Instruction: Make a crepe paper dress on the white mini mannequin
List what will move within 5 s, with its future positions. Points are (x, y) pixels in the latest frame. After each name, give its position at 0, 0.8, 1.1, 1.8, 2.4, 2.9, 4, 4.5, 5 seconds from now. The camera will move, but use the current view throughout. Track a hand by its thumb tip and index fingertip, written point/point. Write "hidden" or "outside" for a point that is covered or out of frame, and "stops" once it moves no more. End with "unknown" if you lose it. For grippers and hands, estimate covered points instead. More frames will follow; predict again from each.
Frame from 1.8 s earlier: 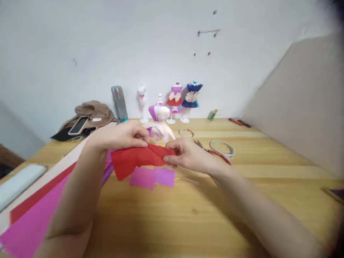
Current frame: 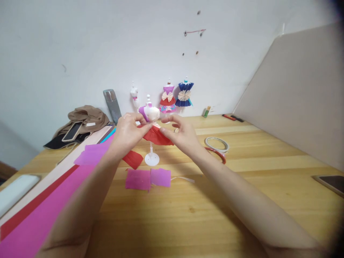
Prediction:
long red crepe paper strip: (156, 136) (152, 137) (153, 138) (95, 173) (128, 173) (150, 164) (126, 163) (126, 149) (136, 150)
mini mannequin with cream and purple dress: (150, 122) (149, 122) (149, 124) (120, 152) (145, 153) (162, 148) (159, 128) (165, 123) (170, 125)
left hand: (151, 124)/(146, 129) (153, 124)/(141, 123) (154, 125)/(146, 112) (122, 117)/(139, 110) (144, 153)/(154, 133) (162, 146)/(165, 133) (129, 144)/(122, 149) (126, 133)/(118, 139) (137, 135)/(127, 138)
right hand: (159, 128)/(162, 125) (153, 127)/(158, 121) (153, 126)/(156, 123) (153, 133)/(155, 136) (150, 138)/(143, 121) (158, 135)/(163, 119) (150, 117)/(155, 105) (158, 115)/(161, 96) (169, 113)/(174, 90)

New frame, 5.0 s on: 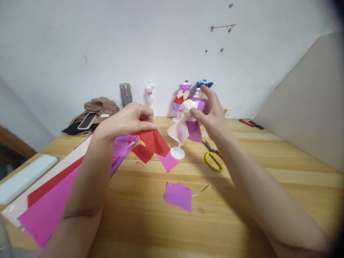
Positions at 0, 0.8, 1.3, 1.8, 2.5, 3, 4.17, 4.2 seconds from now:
long red crepe paper strip: (154, 142) (170, 135) (171, 136) (174, 149) (185, 124) (175, 152) (169, 140) (169, 140)
left hand: (156, 128)/(146, 130) (174, 121)/(163, 125) (171, 128)/(166, 129) (177, 142)/(170, 143) (169, 118)/(163, 121) (178, 124)/(177, 127) (172, 130)/(170, 125) (172, 130)/(169, 126)
right hand: (189, 109)/(198, 86) (173, 142)/(170, 118) (182, 126)/(182, 128) (187, 150)/(188, 150) (210, 112)/(210, 116) (188, 132)/(194, 136) (194, 133)/(190, 129) (194, 133)/(190, 129)

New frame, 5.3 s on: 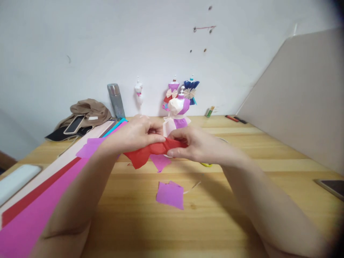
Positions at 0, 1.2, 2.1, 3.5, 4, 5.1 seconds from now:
long red crepe paper strip: (155, 148) (147, 124) (162, 127) (165, 111) (156, 108) (158, 122)
left hand: (163, 139)/(157, 145) (143, 118)/(145, 119) (154, 122)/(154, 125) (151, 113)/(148, 116) (142, 109)/(141, 111) (142, 113)/(138, 117)
right hand: (169, 151)/(182, 152) (182, 127)/(186, 133) (169, 125)/(165, 128) (171, 121)/(166, 119) (165, 130)/(171, 129) (178, 116)/(179, 115)

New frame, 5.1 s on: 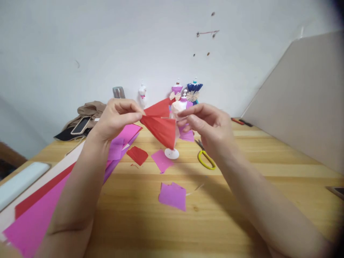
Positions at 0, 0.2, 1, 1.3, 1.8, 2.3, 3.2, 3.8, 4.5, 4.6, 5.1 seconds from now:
long red crepe paper strip: (161, 123) (159, 151) (159, 155) (147, 134) (133, 121) (140, 124) (153, 137) (157, 144) (158, 146) stops
left hand: (146, 115)/(142, 118) (155, 137)/(146, 138) (156, 138)/(164, 134) (136, 123)/(141, 123) (121, 114)/(121, 110) (123, 116)/(125, 114) (146, 128)/(150, 124) (160, 128)/(156, 133) (157, 133)/(157, 136) stops
right hand: (181, 118)/(181, 116) (183, 124)/(173, 117) (162, 144)/(171, 154) (185, 110)/(186, 111) (176, 92)/(183, 96) (177, 93)/(177, 96) (145, 139)/(152, 139) (157, 138)/(164, 144) (161, 146)/(173, 151) (160, 146)/(172, 151) (158, 144)/(168, 145)

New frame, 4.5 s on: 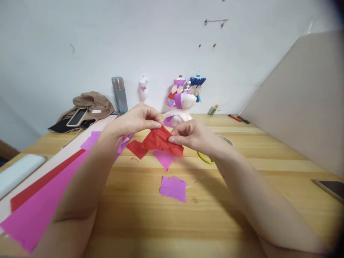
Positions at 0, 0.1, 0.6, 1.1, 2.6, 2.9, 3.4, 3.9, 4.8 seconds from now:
long red crepe paper strip: (162, 140) (162, 141) (161, 141) (163, 146) (156, 144) (155, 148) (163, 136) (162, 142) (144, 133)
left hand: (162, 126)/(160, 130) (161, 127)/(160, 130) (161, 129)/(162, 131) (160, 132)/(165, 133) (156, 132)/(157, 139) (158, 136)/(159, 140) (164, 128)/(163, 128) (165, 131)/(163, 132) (144, 122)/(138, 127)
right hand: (165, 139)/(177, 145) (165, 139)/(176, 145) (163, 138)/(173, 139) (162, 132)/(164, 136) (160, 143)/(165, 147) (161, 141)/(170, 147) (166, 129)/(178, 139) (163, 136)/(174, 142) (161, 148)/(169, 157)

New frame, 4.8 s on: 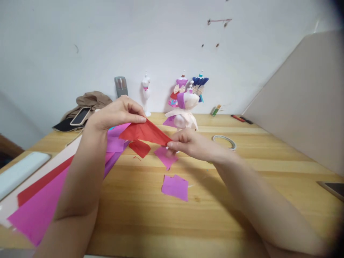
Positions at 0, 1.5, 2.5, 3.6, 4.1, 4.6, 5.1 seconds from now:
long red crepe paper strip: (147, 132) (170, 123) (169, 119) (149, 112) (174, 98) (179, 106) (174, 100)
small red crepe paper piece: (139, 148) (139, 148) (139, 148) (142, 149) (146, 155) stops
left hand: (147, 121)/(141, 126) (158, 120)/(169, 101) unknown
right hand: (164, 147)/(171, 156) (176, 117)/(176, 104) (175, 122)/(176, 115) (150, 157)/(147, 160) (176, 117)/(185, 96) (185, 111)/(189, 113) (184, 113)/(190, 115)

